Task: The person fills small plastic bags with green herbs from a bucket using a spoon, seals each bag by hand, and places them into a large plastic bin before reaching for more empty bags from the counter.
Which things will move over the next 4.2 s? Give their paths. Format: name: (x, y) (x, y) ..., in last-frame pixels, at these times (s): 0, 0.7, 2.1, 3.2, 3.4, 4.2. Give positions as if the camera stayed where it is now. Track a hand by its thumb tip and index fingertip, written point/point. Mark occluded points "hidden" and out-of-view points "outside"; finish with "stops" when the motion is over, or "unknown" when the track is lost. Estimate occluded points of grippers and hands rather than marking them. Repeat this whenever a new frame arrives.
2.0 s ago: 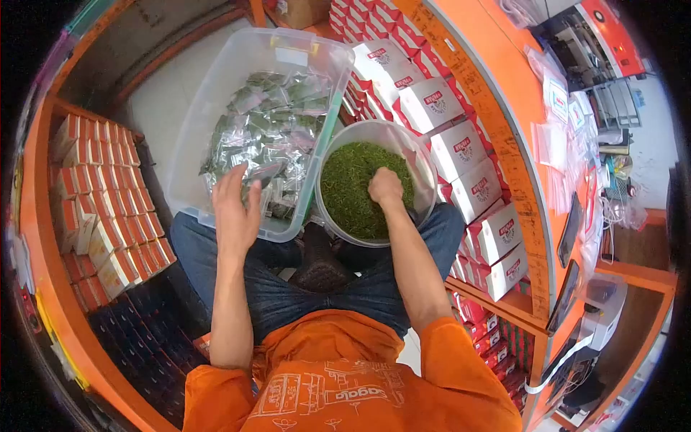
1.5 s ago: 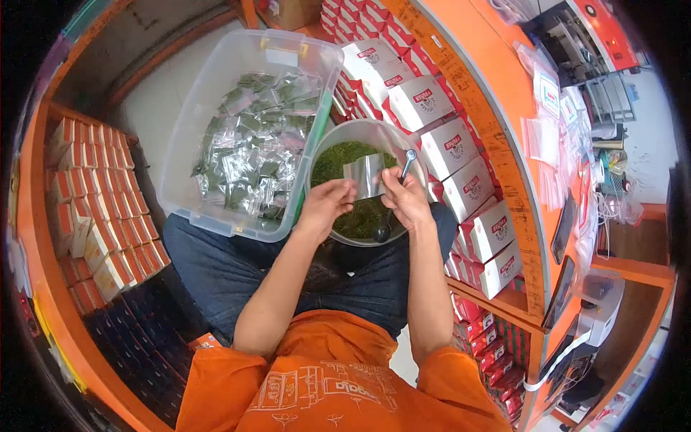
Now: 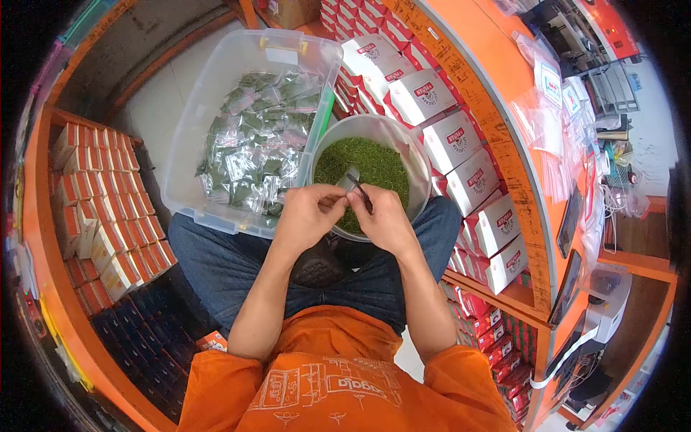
black long-handled spoon: (361, 191) (360, 198) (376, 205) (392, 207) (396, 225) (385, 208)
small clear zip bag: (348, 181) (345, 185) (289, 189) (351, 179) (347, 179) (349, 207)
left hand: (345, 202)/(343, 192) (332, 192)/(328, 189) (307, 208)/(295, 164) (356, 197)/(354, 156) (352, 194)/(351, 158) (360, 202)/(360, 200)
right hand: (352, 196)/(356, 201) (352, 206)/(358, 205) (372, 197)/(368, 200) (397, 221)/(396, 209) (400, 238)/(396, 226) (365, 205)/(368, 206)

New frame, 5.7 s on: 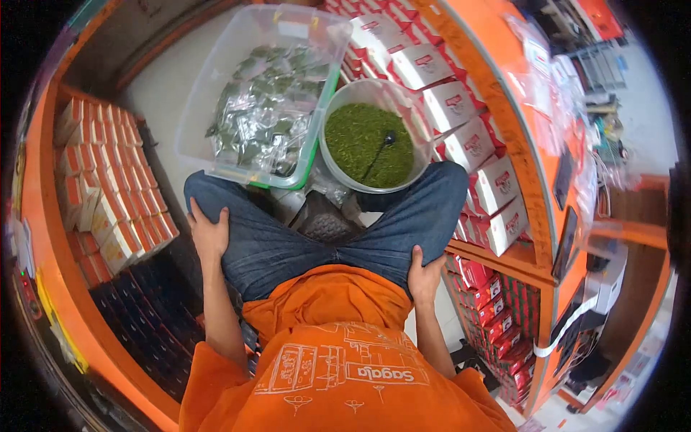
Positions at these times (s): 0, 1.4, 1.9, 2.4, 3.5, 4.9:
small clear zip bag: hidden hidden hidden hidden (582, 117) (359, 206)
left hand: (222, 209)/(189, 199) (243, 260)/(225, 254) (218, 193)/(203, 180) (228, 228)/(207, 205) (307, 219)/(304, 211) (373, 228)/(371, 226)
right hand: (416, 247)/(438, 251) (297, 238)/(301, 233) (328, 238)/(327, 235) (586, 116)/(590, 118) (585, 109)/(580, 111) (375, 223)/(375, 224)

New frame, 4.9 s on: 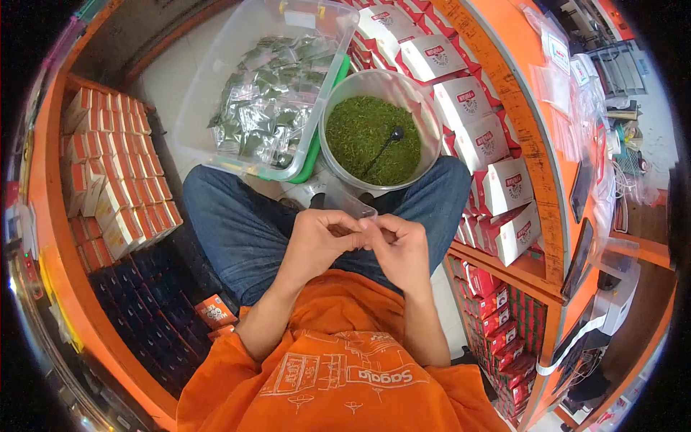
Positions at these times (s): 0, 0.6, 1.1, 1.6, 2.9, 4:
large clear plastic bin: (270, 89) (270, 89) (265, 80) (260, 72) (262, 59) (267, 64)
small clear zip bag: (350, 205) (318, 229) (281, 296) (278, 280) (246, 126) (353, 155)
left hand: (364, 230)/(363, 227) (323, 254)/(325, 254) (284, 308)/(285, 310) (278, 287)/(279, 289) (237, 133)/(233, 135) (360, 173)/(360, 171)
right hand: (365, 225)/(367, 226) (319, 185)/(328, 182) (289, 147)/(295, 157) (277, 121)/(276, 132) (286, 119)/(302, 125) (367, 164)/(354, 176)

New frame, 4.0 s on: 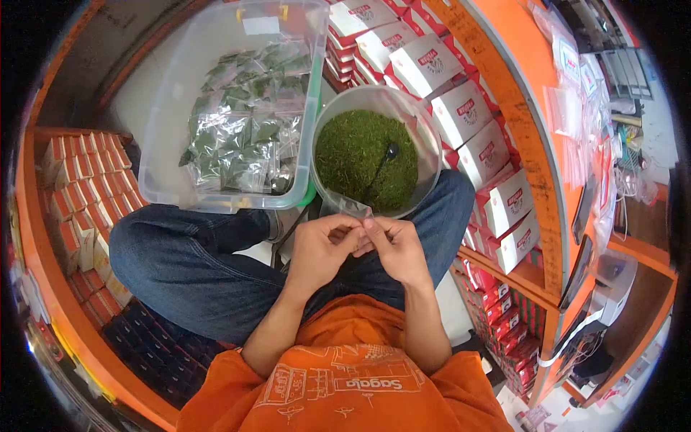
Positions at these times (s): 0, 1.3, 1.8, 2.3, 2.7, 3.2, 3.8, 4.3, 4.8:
black long-handled spoon: (381, 167) (384, 168) (385, 167) (412, 169) (399, 180) (372, 192) (388, 182) (419, 201) (412, 208)
small clear zip bag: (350, 210) (358, 278) (363, 294) (342, 263) (224, 246) (286, 209) (329, 152) (355, 168) (361, 184)
left hand: (360, 230)/(360, 226) (367, 302)/(374, 250) (377, 316)/(377, 277) (361, 289)/(352, 241) (263, 269)/(218, 205) (321, 233)/(276, 163) (349, 177)/(331, 113) (366, 192)/(353, 124) (353, 172)/(357, 129)
right hand: (366, 220)/(354, 232) (375, 194)/(370, 194) (380, 192)/(370, 190) (411, 160)/(407, 152) (396, 173)/(395, 169) (359, 193)/(356, 186) (395, 174)/(385, 177) (421, 214)/(422, 204) (399, 219)/(395, 210)

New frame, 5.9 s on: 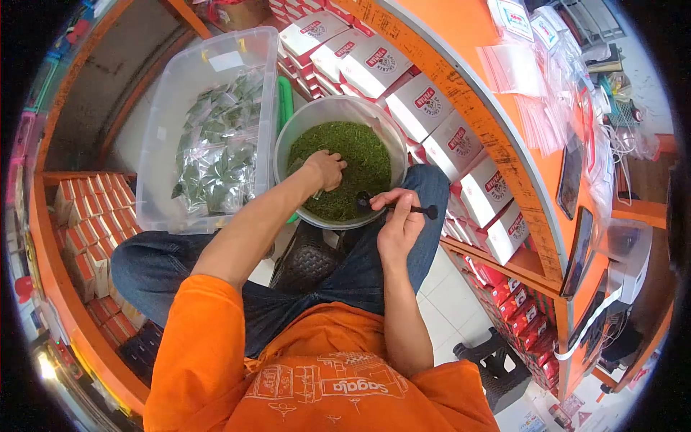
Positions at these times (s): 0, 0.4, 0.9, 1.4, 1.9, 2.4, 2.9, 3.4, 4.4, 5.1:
black long-handled spoon: (395, 206) (379, 196) (343, 137) (342, 156) (329, 201) (370, 207) (580, 134) (593, 157) (346, 229) (335, 234)
small clear zip bag: (326, 165) (331, 157) (279, 145) (276, 168) (280, 190) (194, 173) hidden hidden hidden hidden
small clear zip bag: hidden hidden hidden hidden hidden hidden hidden (573, 108) (313, 218) (318, 216)
left hand: (330, 185)/(331, 182) (317, 153)/(323, 150) (256, 130)/(257, 98) (276, 160)/(281, 155) (290, 182)/(289, 183) (192, 168)/(194, 165) (216, 164)/(223, 182) (265, 178)/(268, 195) (303, 227)/(303, 218) (309, 234)/(307, 235)
right hand: (408, 193)/(386, 196) (371, 182)/(357, 188) (305, 135)/(308, 138) (304, 162)/(308, 166) (301, 192)/(302, 186) (359, 228)/(360, 214) (564, 100)/(573, 119) (570, 108)/(577, 115) (323, 238)/(331, 223) (318, 238)/(329, 233)

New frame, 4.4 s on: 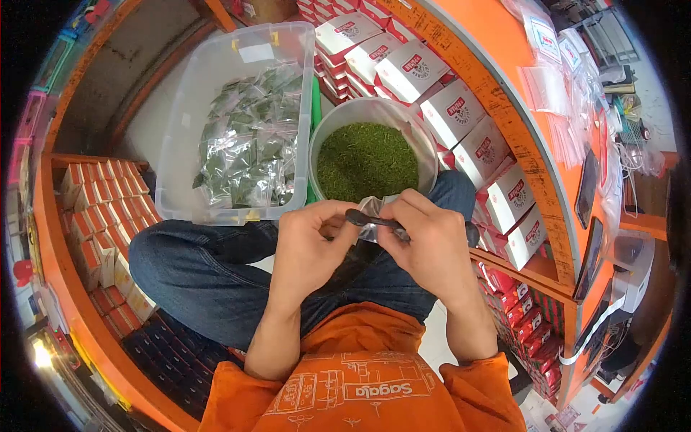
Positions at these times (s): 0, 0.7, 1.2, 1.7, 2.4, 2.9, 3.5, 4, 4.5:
black long-handled spoon: (405, 226) (386, 231) (392, 231) (360, 195) (382, 183) (455, 181) (433, 220) (428, 183) (434, 195)
small clear zip bag: (369, 214) (369, 213) (361, 229) (283, 204) (299, 188) (360, 157) (371, 170) (373, 169) (385, 191)
left hand: (358, 222)/(356, 213) (358, 230)/(355, 231) (360, 253)/(363, 182) (324, 234)/(288, 162) (319, 195)/(303, 162) (373, 183)/(356, 110) (356, 175)/(354, 114) (352, 173)/(342, 125) (379, 194)/(377, 168)
right hand: (380, 234)/(391, 219) (367, 234)/(380, 230) (373, 240)/(385, 237) (353, 193)/(354, 191) (389, 173)/(381, 180) (466, 186)/(456, 181) (407, 223)/(406, 209) (399, 179)/(400, 175) (394, 193)/(394, 184)

